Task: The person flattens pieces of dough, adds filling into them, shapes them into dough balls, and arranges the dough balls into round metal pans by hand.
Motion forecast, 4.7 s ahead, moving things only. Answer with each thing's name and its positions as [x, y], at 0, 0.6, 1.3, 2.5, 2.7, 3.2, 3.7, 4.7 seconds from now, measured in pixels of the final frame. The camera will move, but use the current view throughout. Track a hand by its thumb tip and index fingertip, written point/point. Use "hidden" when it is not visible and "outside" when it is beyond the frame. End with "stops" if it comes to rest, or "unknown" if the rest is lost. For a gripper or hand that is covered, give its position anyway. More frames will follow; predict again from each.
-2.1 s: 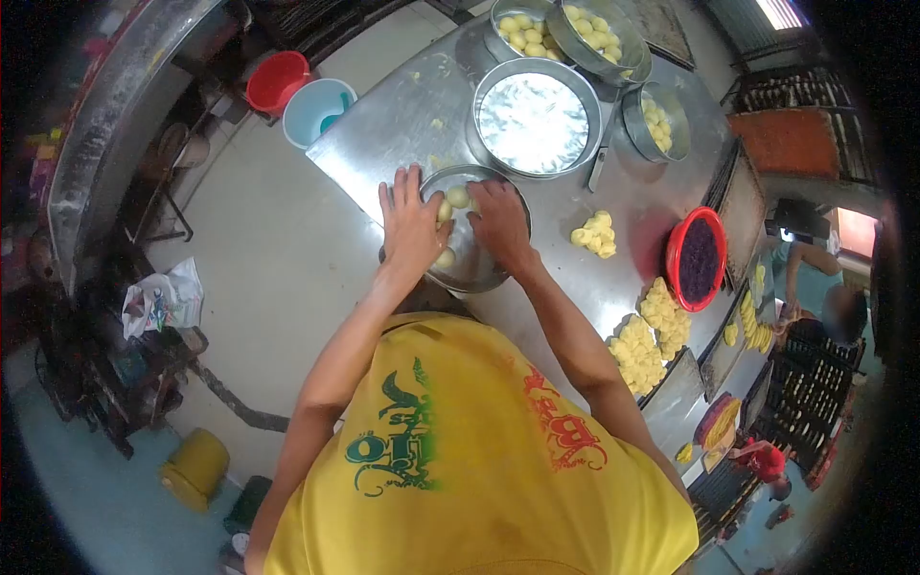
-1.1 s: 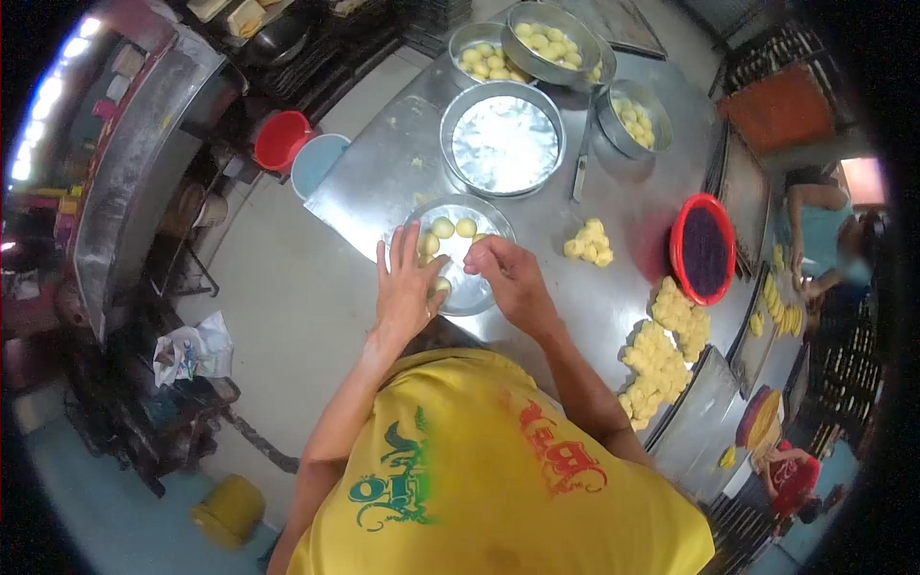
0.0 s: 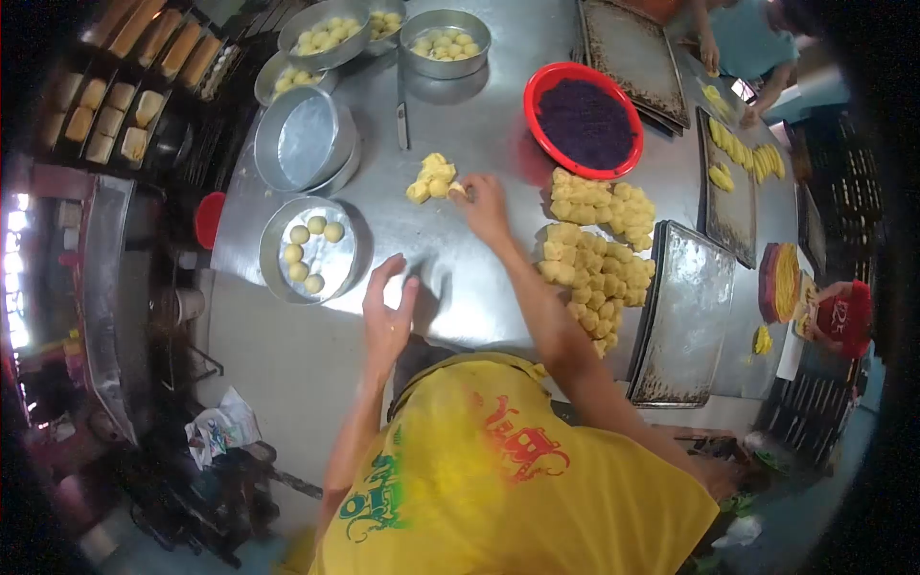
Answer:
yellow dough piece: [456, 190] [460, 206] [470, 248] [454, 286] [450, 283] [455, 286] [398, 248] [398, 248]
left hand: [413, 281]/[399, 259] [459, 203]/[463, 200] [461, 246]/[476, 238] [444, 288]/[445, 282] [435, 297]/[437, 287] [448, 290]/[444, 275] [437, 262]/[428, 241] [436, 267]/[434, 260]
right hand: [454, 193]/[464, 181] [565, 134]/[561, 128] [486, 235]/[480, 219] [457, 290]/[452, 279] [466, 282]/[456, 272] [445, 191]/[453, 191] [471, 242]/[473, 244] [461, 283]/[464, 261]

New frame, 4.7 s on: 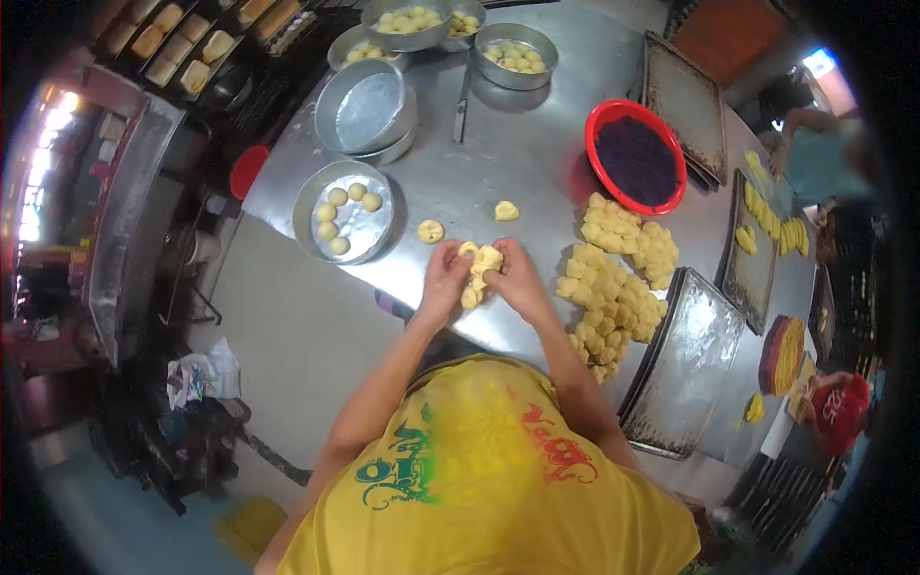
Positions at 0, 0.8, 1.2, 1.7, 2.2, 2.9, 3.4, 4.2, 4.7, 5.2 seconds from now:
yellow dough piece: [487, 259] [482, 244] [467, 217] [493, 239] [495, 270] [479, 299] [476, 297] hidden hidden hidden
left hand: [464, 253]/[464, 247] [477, 245]/[471, 222] [461, 216]/[467, 215] [490, 244]/[494, 232] [482, 272]/[494, 255] [473, 299]/[474, 294] [460, 317]/[463, 298] [460, 254]/[452, 243] [464, 268]/[468, 255] [441, 289]/[450, 279]
right hand: [484, 273]/[492, 254] [486, 244]/[485, 230] [616, 170]/[617, 170] [633, 171]/[636, 164] [493, 269]/[493, 254] [482, 296]/[483, 287] [496, 317]/[489, 299] [499, 291]/[500, 280] [480, 296]/[475, 286] [504, 308]/[503, 305]

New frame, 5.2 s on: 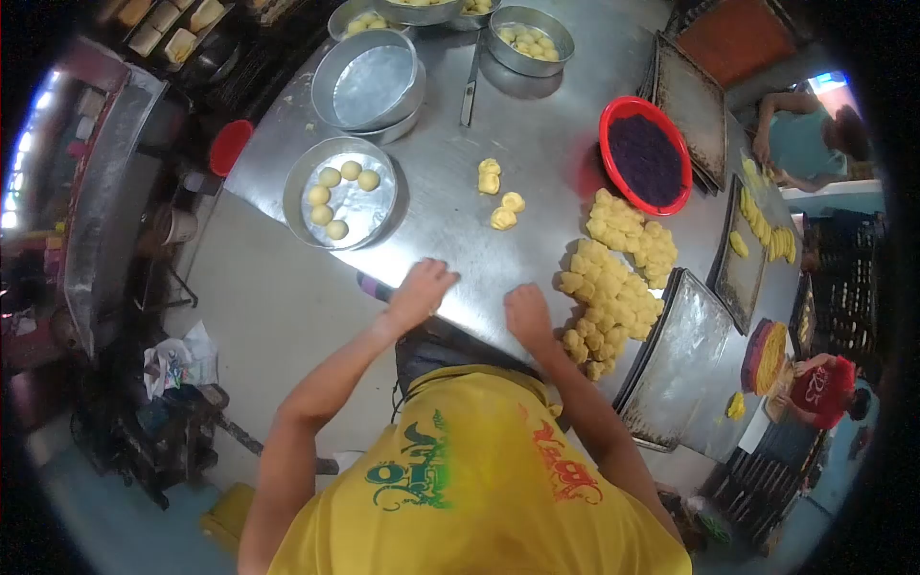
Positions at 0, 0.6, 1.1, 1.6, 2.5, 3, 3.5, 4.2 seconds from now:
yellow dough piece: hidden [435, 275] [345, 216] [359, 219] stops
yellow dough piece: hidden hidden [357, 199] [355, 181] [347, 179] hidden hidden hidden
left hand: [443, 279]/[453, 270] [442, 285]/[441, 265] [349, 226]/[342, 206] [341, 228]/[341, 211] [322, 206]/[325, 185] [327, 235]/[325, 217] [332, 237]/[322, 210] [339, 233]/[340, 217]
right hand: [507, 301]/[505, 298] [490, 273]/[490, 267] [366, 202]/[364, 195] [366, 189]/[362, 176] [366, 181]/[352, 164] [347, 234]/[334, 212] [341, 229]/[340, 213] [358, 216]/[351, 204]

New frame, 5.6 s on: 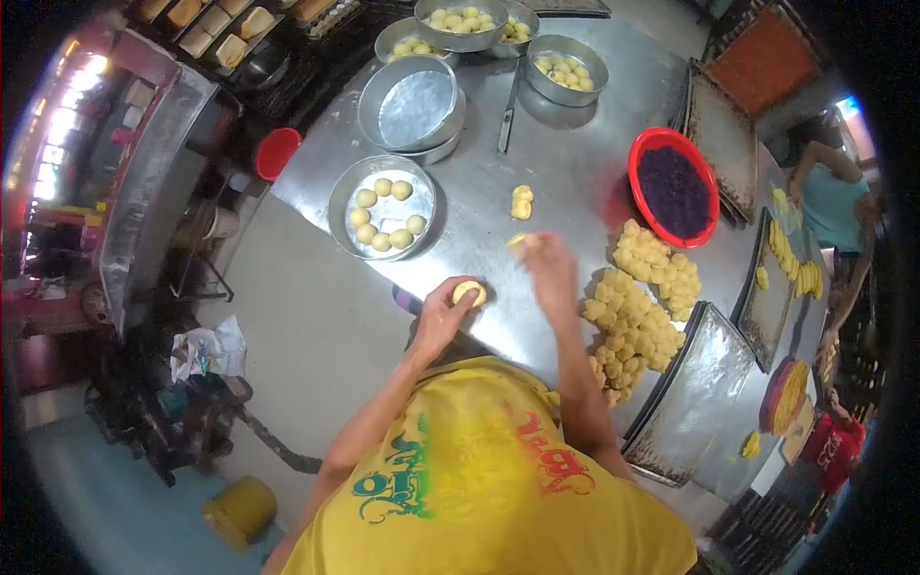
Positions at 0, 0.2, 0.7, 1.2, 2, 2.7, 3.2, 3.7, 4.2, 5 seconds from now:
yellow dough piece: [469, 293] [478, 282] [520, 241] [520, 238] [527, 275] [491, 285] stops
yellow dough piece: [517, 243] [545, 214] [545, 214] [545, 214] [545, 214] [545, 214] [545, 214] [545, 215] [509, 245] [532, 263]
left hand: [474, 294]/[472, 280] [480, 286]/[479, 269] [517, 236]/[517, 236] [521, 235]/[524, 227] [518, 287]/[524, 274] [493, 298]/[494, 283] [478, 302]/[480, 288] [489, 266]/[490, 251] [514, 235]/[517, 240] [529, 264]/[535, 252]
right hand: [518, 245]/[523, 240] [542, 246]/[549, 230] [574, 240]/[569, 230] [638, 186]/[647, 184] [530, 282]/[529, 266] [506, 294]/[503, 278] [514, 289]/[513, 280] [545, 204]/[550, 200] [615, 201]/[611, 202] [572, 255]/[569, 245]

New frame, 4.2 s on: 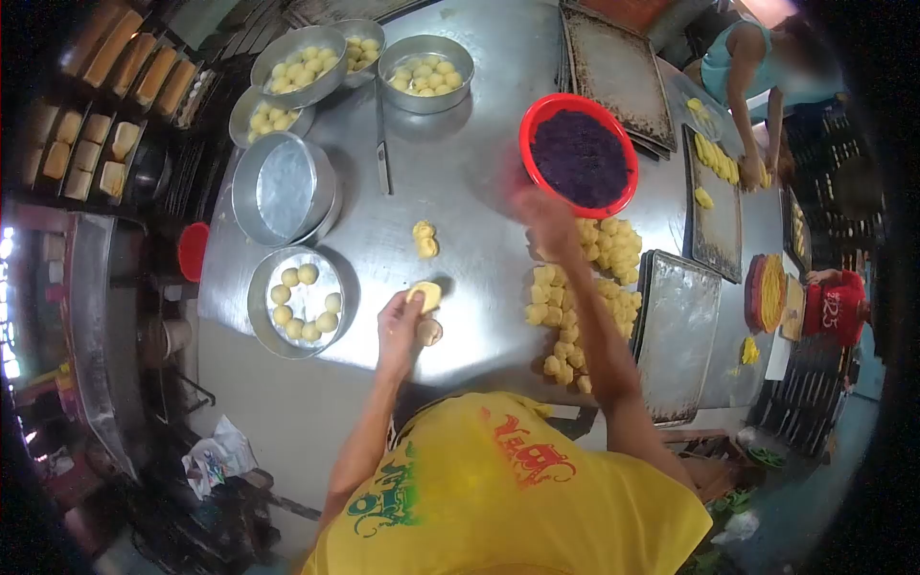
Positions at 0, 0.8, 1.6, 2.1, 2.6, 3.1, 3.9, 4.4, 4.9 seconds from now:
yellow dough piece: [428, 332] [428, 332] [428, 332] [428, 332] [431, 334] hidden hidden hidden [290, 310]
yellow dough piece: [424, 296] [453, 304] [469, 337] [473, 330] [471, 335] hidden hidden hidden [318, 285]
lump of purple filling: hidden [480, 280] [473, 346] hidden hidden hidden hidden hidden hidden
left hand: [422, 294]/[429, 292] [447, 316]/[451, 296] [466, 362]/[464, 342] [469, 347]/[468, 334] [432, 345]/[422, 334] [426, 314]/[419, 299] [419, 315]/[420, 299] [416, 309]/[414, 297] [284, 317]/[270, 305]
right hand: [517, 209]/[513, 210] [488, 287]/[483, 275] [474, 355]/[470, 342] [487, 343]/[480, 340] [469, 347]/[476, 331] [445, 284]/[448, 272] [443, 291]/[438, 277] [432, 303]/[431, 285] [311, 299]/[299, 281]

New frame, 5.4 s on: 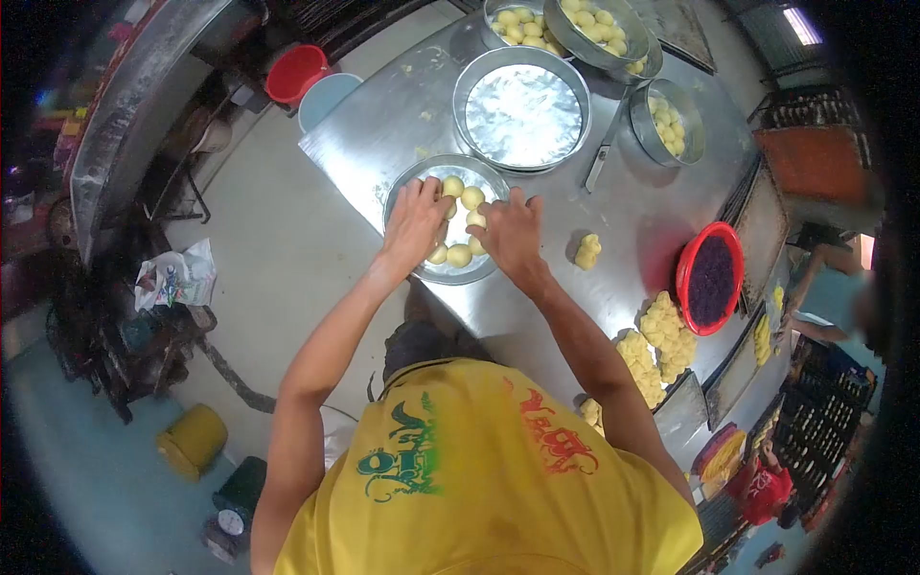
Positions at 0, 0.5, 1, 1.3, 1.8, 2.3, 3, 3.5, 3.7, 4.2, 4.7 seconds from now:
yellow dough piece: [585, 257] [586, 255] [567, 309] [579, 321] [564, 292] [580, 312] [556, 351] [539, 331] [539, 325] [550, 332] [546, 261]
yellow dough piece: [591, 243] [584, 240] [607, 291] [596, 267] [596, 267] [596, 267] [596, 267] [596, 267] [596, 267] [590, 266] [574, 300]
lump of purple filling: hidden hidden hidden hidden hidden [689, 291] [558, 352] hidden hidden hidden hidden
left hand: [442, 223]/[450, 203] [442, 225]/[450, 209] [574, 314]/[569, 304] [580, 324]/[580, 309] [568, 293]/[566, 283] [574, 315]/[580, 300] [547, 352]/[551, 326] [534, 334]/[537, 326] [529, 329]/[530, 321] [544, 334]/[547, 324] [573, 297]/[568, 292]
right hand: [473, 227]/[483, 216] [585, 250]/[595, 239] [634, 306]/[634, 294] [582, 337]/[578, 318] [691, 263]/[697, 254] [695, 298]/[693, 282] [565, 360]/[567, 347] [544, 334]/[544, 324] [550, 331]/[547, 321] [589, 264]/[595, 257] [675, 291]/[672, 281]

